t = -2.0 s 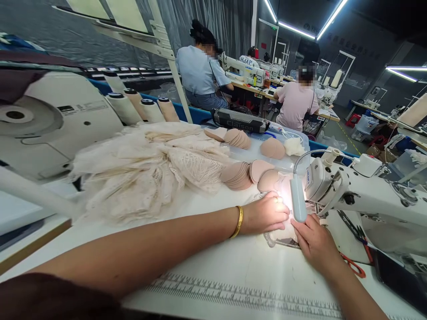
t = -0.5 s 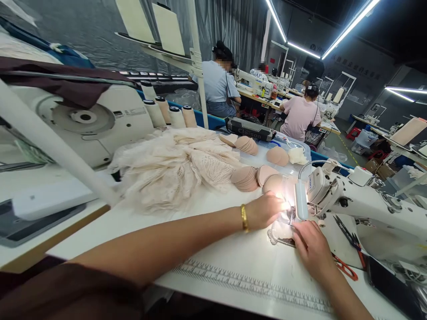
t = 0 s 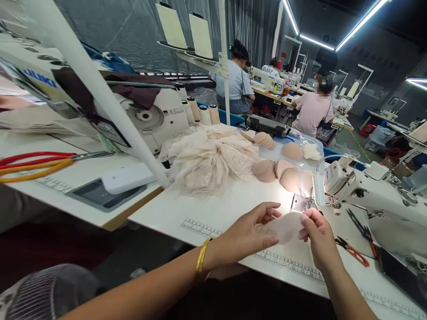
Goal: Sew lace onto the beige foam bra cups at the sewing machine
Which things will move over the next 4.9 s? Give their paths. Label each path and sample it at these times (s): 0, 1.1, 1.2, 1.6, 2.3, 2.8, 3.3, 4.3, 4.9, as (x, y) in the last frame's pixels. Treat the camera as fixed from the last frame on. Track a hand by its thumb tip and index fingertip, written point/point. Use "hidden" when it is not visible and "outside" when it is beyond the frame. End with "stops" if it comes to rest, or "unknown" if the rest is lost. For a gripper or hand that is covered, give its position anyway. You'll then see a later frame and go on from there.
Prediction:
beige foam bra cup with lace: (286, 228) (281, 234) (277, 243) (290, 252) (292, 253) (296, 250) (298, 249) (291, 232) (300, 243)
left hand: (278, 238)/(280, 207) (277, 265)/(285, 284) (274, 247)/(289, 261) (286, 246)/(292, 235) (293, 229)/(292, 230) (300, 228)/(299, 234) (307, 243)/(307, 239) (292, 210)/(290, 214) (287, 230)/(290, 241)
right hand: (302, 214)/(302, 224) (304, 243)/(301, 248) (292, 267)/(280, 267) (313, 261)/(310, 234) (317, 250)/(313, 229) (308, 248)/(314, 228) (318, 245)/(316, 229) (301, 256)/(310, 227) (316, 219)/(303, 222)

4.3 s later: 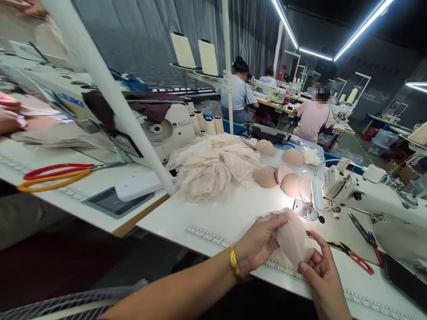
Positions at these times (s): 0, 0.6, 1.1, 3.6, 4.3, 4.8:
beige foam bra cup with lace: (291, 238) (301, 250) (308, 244) (305, 225) (306, 221) (302, 219)
left hand: (291, 215)/(290, 219) (288, 237)/(291, 247) (298, 235)/(300, 242) unknown
right hand: (302, 263)/(311, 233) (317, 225)/(304, 229) (320, 228)/(309, 227) (324, 223)/(317, 216) (326, 225)/(317, 225) (327, 232)/(317, 233)

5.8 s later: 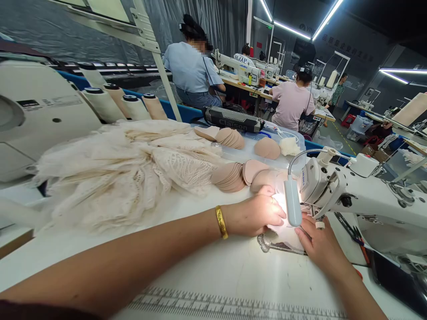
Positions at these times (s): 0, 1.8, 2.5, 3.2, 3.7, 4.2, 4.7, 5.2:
beige foam bra cup with lace: (284, 225) (287, 226) (283, 217) (282, 211) (280, 195) (280, 160) (271, 200) (271, 204)
right hand: (300, 229)/(292, 222) (306, 227)/(303, 223) (301, 234)/(294, 230) (297, 235)/(289, 235) (297, 228)/(291, 218) stops

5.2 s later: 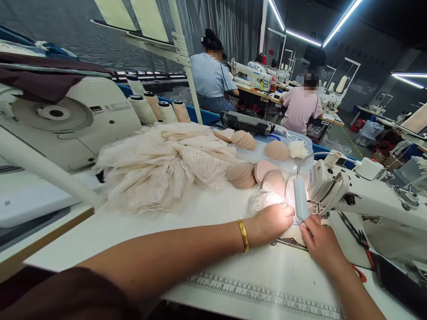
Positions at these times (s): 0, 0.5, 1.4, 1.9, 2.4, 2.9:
beige foam bra cup with lace: (279, 203) (276, 196) outside outside (229, 304) (216, 279)
right hand: (303, 226)/(298, 219) (303, 225)/(297, 220) (229, 310)/(236, 272) (260, 271)/(265, 255) (281, 261)/(268, 249) outside/(258, 261)

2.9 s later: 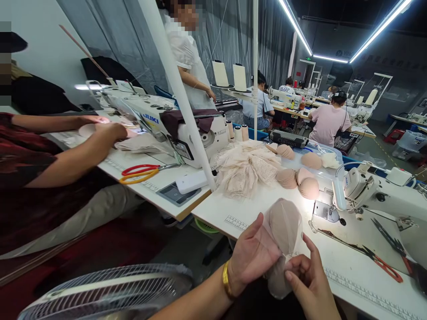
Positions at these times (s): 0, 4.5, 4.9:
orange thread snips: (383, 265) (379, 253) (329, 249)
left hand: (264, 213)/(282, 205) (302, 195)/(302, 190) unknown
right hand: (290, 268)/(303, 236) (378, 250)/(373, 253) (325, 250)/(324, 248)

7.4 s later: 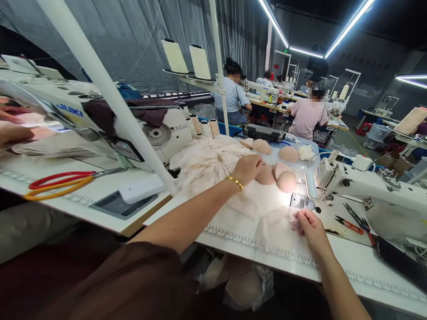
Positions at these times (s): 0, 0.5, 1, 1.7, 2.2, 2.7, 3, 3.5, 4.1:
sheer cream lace piece: (278, 229) (279, 229) (281, 240) (284, 204) (292, 204) (294, 207) (295, 208) (293, 208) (296, 206)
left hand: (260, 164)/(261, 166) (283, 206)/(281, 205) (291, 238)/(297, 221) (280, 223)/(276, 219) (294, 217)/(288, 220) (296, 218)/(293, 221) (298, 219)/(293, 221) (298, 219)/(295, 221) (299, 212)/(297, 213)
right hand: (299, 211)/(294, 218) (295, 216)/(292, 220) (298, 229)/(294, 231) (301, 216)/(292, 218) (309, 217)/(300, 221) (314, 221)/(308, 227) (314, 221)/(306, 225) (314, 221)/(304, 223) (314, 216)/(306, 216)

